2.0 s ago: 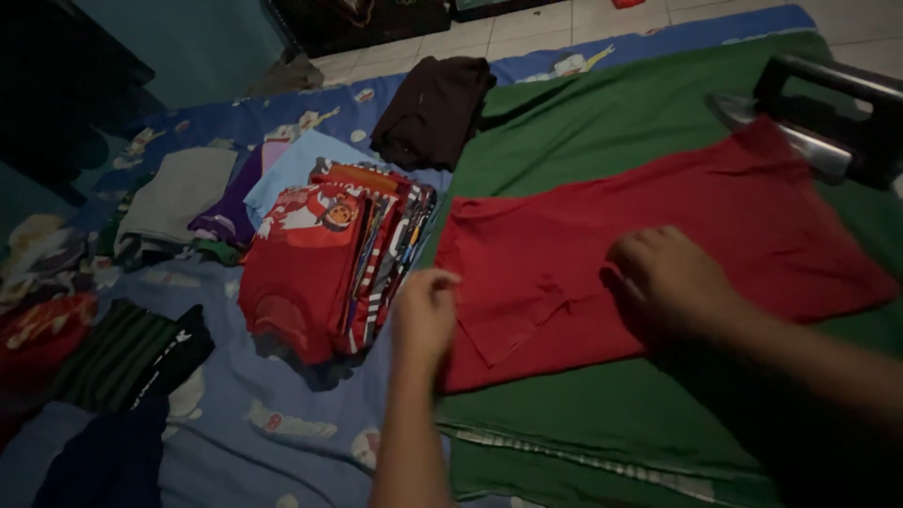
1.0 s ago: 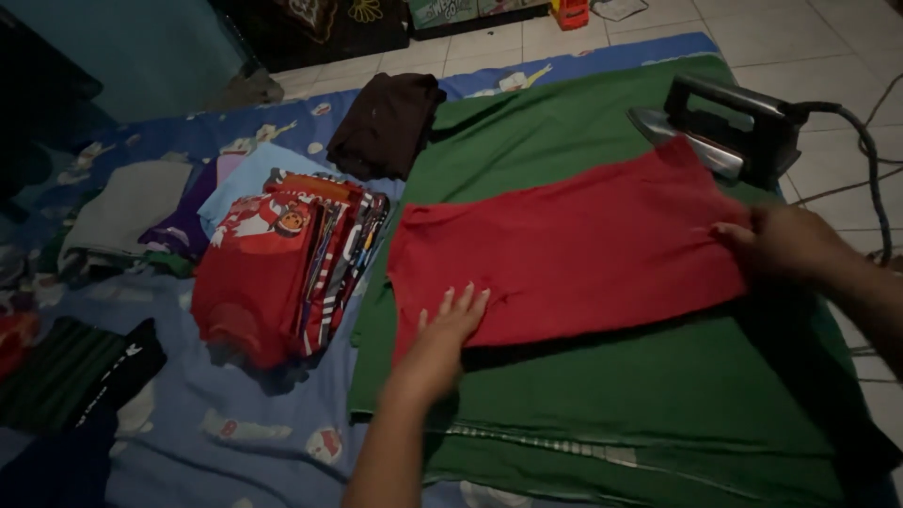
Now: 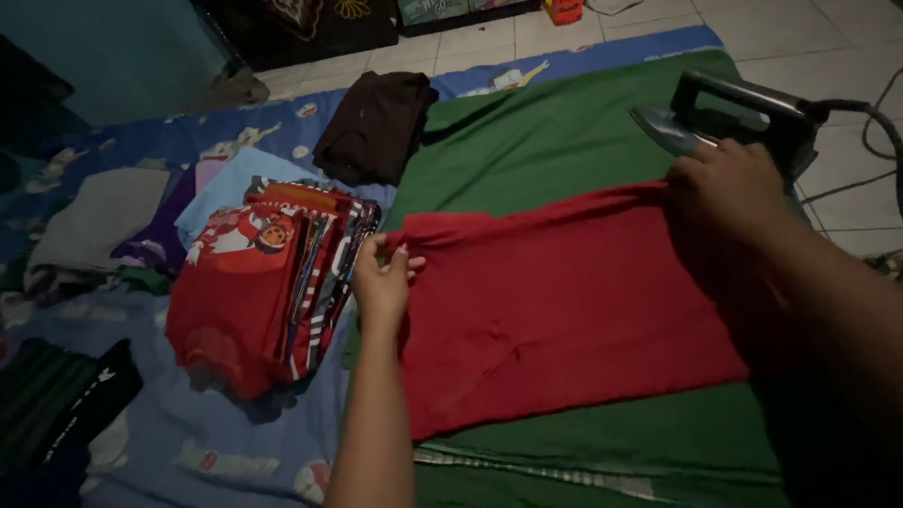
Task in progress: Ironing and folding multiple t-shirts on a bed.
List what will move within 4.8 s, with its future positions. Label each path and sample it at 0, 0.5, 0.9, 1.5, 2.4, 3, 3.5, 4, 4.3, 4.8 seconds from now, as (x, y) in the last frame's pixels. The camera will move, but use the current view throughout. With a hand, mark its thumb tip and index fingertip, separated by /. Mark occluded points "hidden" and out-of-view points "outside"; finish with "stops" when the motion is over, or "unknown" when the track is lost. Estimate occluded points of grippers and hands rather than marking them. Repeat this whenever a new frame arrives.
red t-shirt with black and yellow print: (578, 303) (597, 327) (595, 331) (616, 335) (603, 332) (607, 295) (629, 286) (536, 311) (520, 313) (470, 323)
left hand: (402, 248)/(393, 235) (394, 317)/(394, 305) (411, 295)/(390, 285) (414, 338)/(423, 308) (415, 315)/(405, 307) (499, 281)/(489, 254) (563, 304)/(552, 255) (445, 281)/(490, 268) (458, 317)/(449, 284) (525, 299)/(510, 263)
right hand: (681, 197)/(674, 179) (780, 252)/(756, 241) (667, 273)/(653, 261) (532, 314)/(533, 307) (758, 280)/(768, 268) (766, 228)/(800, 255) (783, 167)/(805, 146) (556, 184)/(540, 178) (599, 212)/(595, 219) (541, 307)/(526, 267)

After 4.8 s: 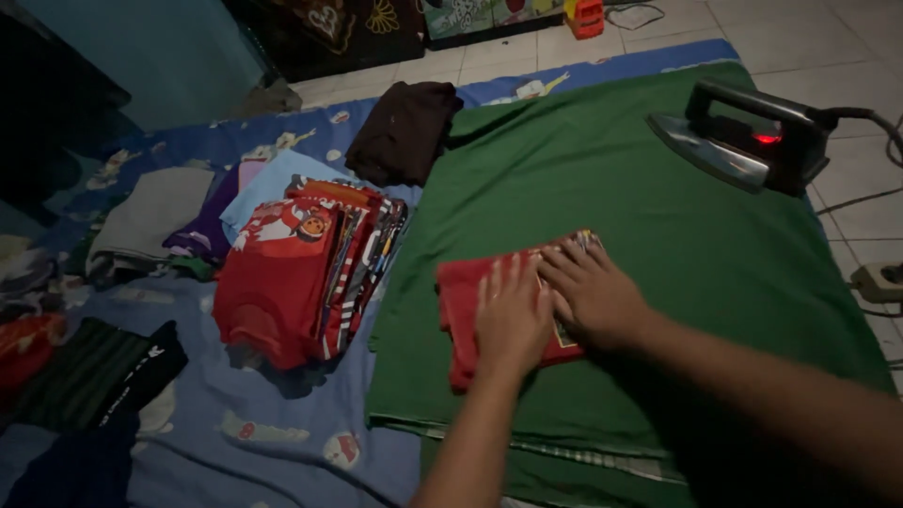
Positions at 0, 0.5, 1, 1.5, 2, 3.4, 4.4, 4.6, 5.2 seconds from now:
red t-shirt with black and yellow print: (487, 310) (528, 308) (534, 294) (387, 245) (113, 377) (182, 400) stops
red t-shirt with white cartoon print: (275, 278) (275, 278) (275, 278) (275, 278) (275, 278) (254, 277) (417, 185) (490, 214) (559, 177)
left hand: (539, 290)/(526, 256) (507, 290)/(478, 260) (502, 278)/(507, 272) (335, 244)/(397, 200) outside/(46, 335) (253, 338)/(227, 320) (307, 122)/(279, 84) (319, 101)/(298, 21) (417, 80)/(413, 56)
right hand: (554, 298)/(541, 261) (553, 290)/(557, 243) (570, 269)/(572, 275) (422, 289)/(397, 266) (204, 394)/(133, 398) (248, 382)/(229, 350) (441, 69)/(446, 34) (618, 93)/(610, 78) (726, 50)/(713, 31)

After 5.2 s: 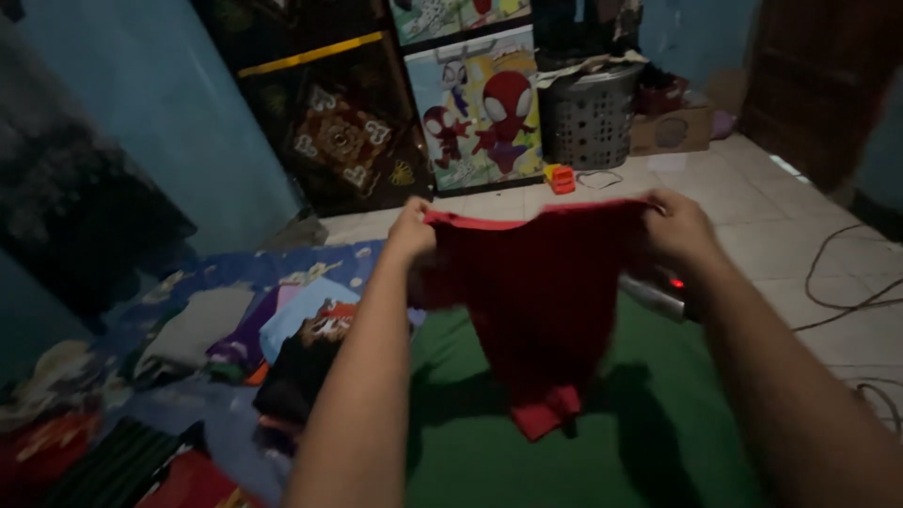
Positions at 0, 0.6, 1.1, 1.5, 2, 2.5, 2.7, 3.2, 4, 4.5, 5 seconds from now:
red t-shirt with white cartoon print: (539, 296) (522, 286) (518, 321) stops
black and silver clothes iron: (663, 292) (663, 292) (663, 292) (663, 292) (657, 264) (695, 331) (724, 357) (657, 412) (641, 406) (645, 388) (688, 333)
left hand: (431, 221)/(429, 206) (428, 322)/(434, 298) (515, 390)/(503, 381) (523, 412)/(526, 403) (576, 415)/(591, 387) (573, 422)/(595, 398) (581, 425)/(590, 405) (587, 421)/(581, 376) (586, 421)/(578, 375) (586, 421)/(577, 376) (560, 418)/(570, 393)
right hand: (651, 212)/(641, 199) (670, 339)/(653, 324) (662, 367)/(676, 355) (679, 402)/(692, 397) (670, 262)/(677, 233) (697, 312)/(715, 311) (723, 335)/(743, 344) (643, 380)/(671, 392) (634, 369)/(653, 384) (643, 361)/(662, 377) (677, 307)/(703, 306)

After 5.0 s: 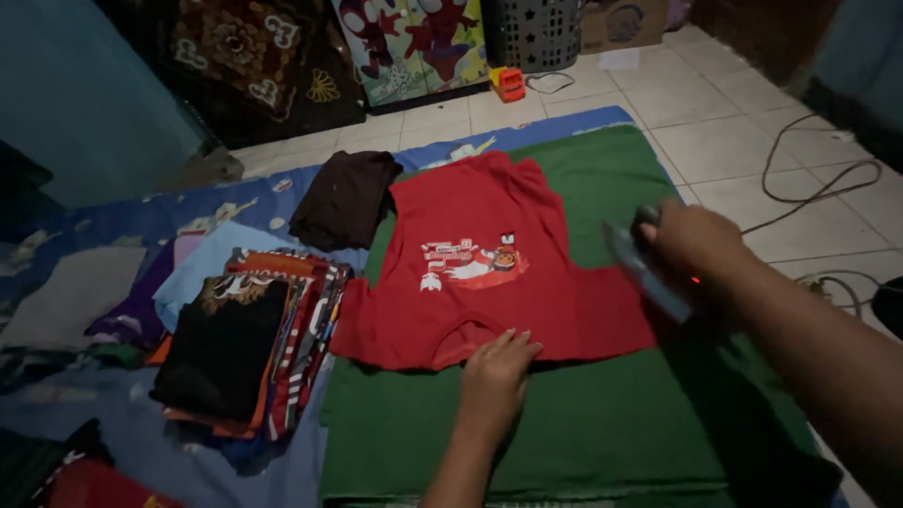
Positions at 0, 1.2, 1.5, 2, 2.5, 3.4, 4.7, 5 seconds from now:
red t-shirt with white cartoon print: (477, 265) (465, 271) (453, 284) (446, 277) (477, 267) (477, 277) (477, 306) (477, 306)
black and silver clothes iron: (666, 271) (686, 277) (686, 277) (686, 277) (686, 277) (686, 277) (655, 233) (571, 326)
left hand: (525, 372)/(534, 345) (528, 353)/(539, 339) (479, 334)/(487, 309) (344, 318)/(366, 298) (207, 277)/(264, 251) (380, 353)/(389, 346) (379, 384)/(383, 357) (387, 381)/(383, 356)
right hand: (642, 236)/(667, 231) (561, 365)/(561, 338) (541, 289)/(542, 298) (570, 190)/(562, 179) (645, 93)/(630, 120) (601, 279)/(600, 279) (655, 201)/(694, 186) (586, 311)/(569, 271)

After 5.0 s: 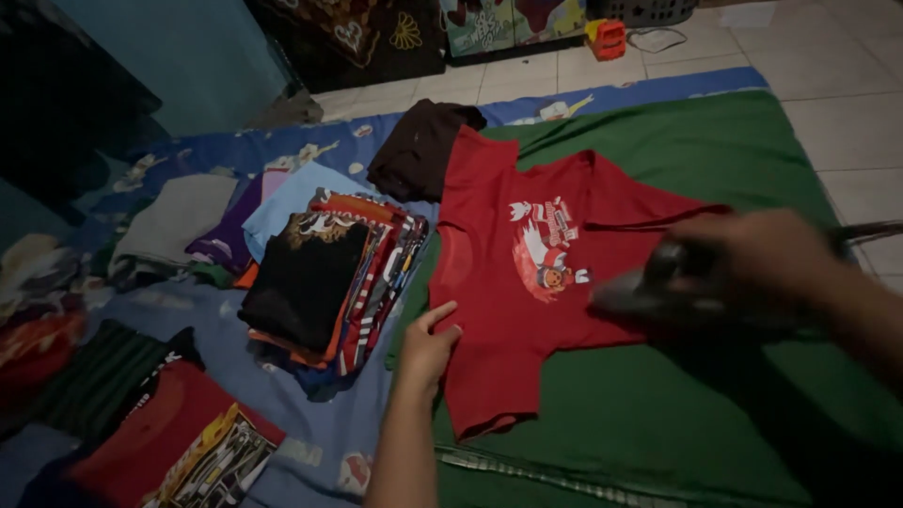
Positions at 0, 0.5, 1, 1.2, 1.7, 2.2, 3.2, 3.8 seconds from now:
red t-shirt with white cartoon print: (557, 268) (557, 268) (557, 268) (557, 268) (557, 268) (557, 268) (557, 268) (575, 252)
black and silver clothes iron: (684, 294) (591, 313) (668, 302) (571, 308) (497, 300) (723, 248) (814, 228) (838, 224)
left hand: (460, 325)/(457, 300) (451, 334)/(438, 306) (451, 334)/(441, 307) (442, 334)/(431, 309) (443, 345)/(414, 327) (436, 342)/(441, 331) (581, 342)/(569, 293) (510, 331)/(526, 309)
right hand: (687, 283)/(674, 237) (583, 322)/(567, 280) (657, 309)/(657, 263) (553, 321)/(559, 282) (473, 313)/(495, 281) (681, 222)/(733, 207) (782, 196)/(849, 179) (733, 314)/(730, 291)

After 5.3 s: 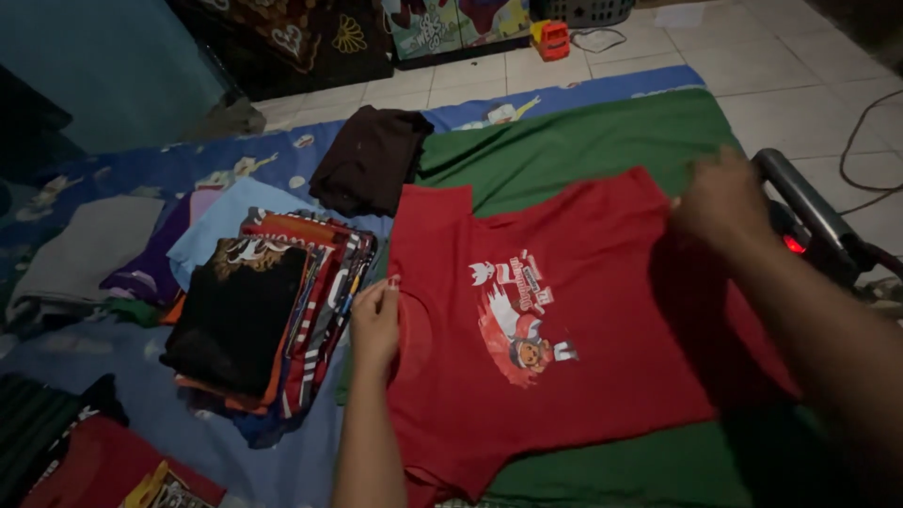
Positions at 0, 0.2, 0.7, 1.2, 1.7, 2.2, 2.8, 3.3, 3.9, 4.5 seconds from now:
red t-shirt with white cartoon print: (550, 325) (548, 325) (547, 327) (542, 331) (543, 329) (542, 323) (539, 328) (521, 317) (506, 308) (496, 299)
black and silver clothes iron: (804, 223) (804, 223) (699, 193) (613, 234) (614, 271) (607, 216) (543, 206) (466, 237) (447, 272) (408, 206)
left hand: (394, 283)/(397, 278) (398, 279)/(404, 272) (407, 256)/(413, 240) (406, 263)/(401, 235) (404, 259)/(399, 233) (405, 258)/(397, 231) (406, 264)/(398, 234) (403, 262)/(391, 234) (376, 257)/(372, 254) (381, 273)/(378, 248)
right hand: (682, 193)/(704, 177) (752, 191)/(794, 165) (666, 176)/(718, 140) (594, 228)/(624, 208) (600, 273)/(619, 243) (590, 208)/(616, 180) (537, 214)/(558, 176) (473, 247)/(480, 212) (459, 284)/(466, 254) (411, 211)/(434, 184)

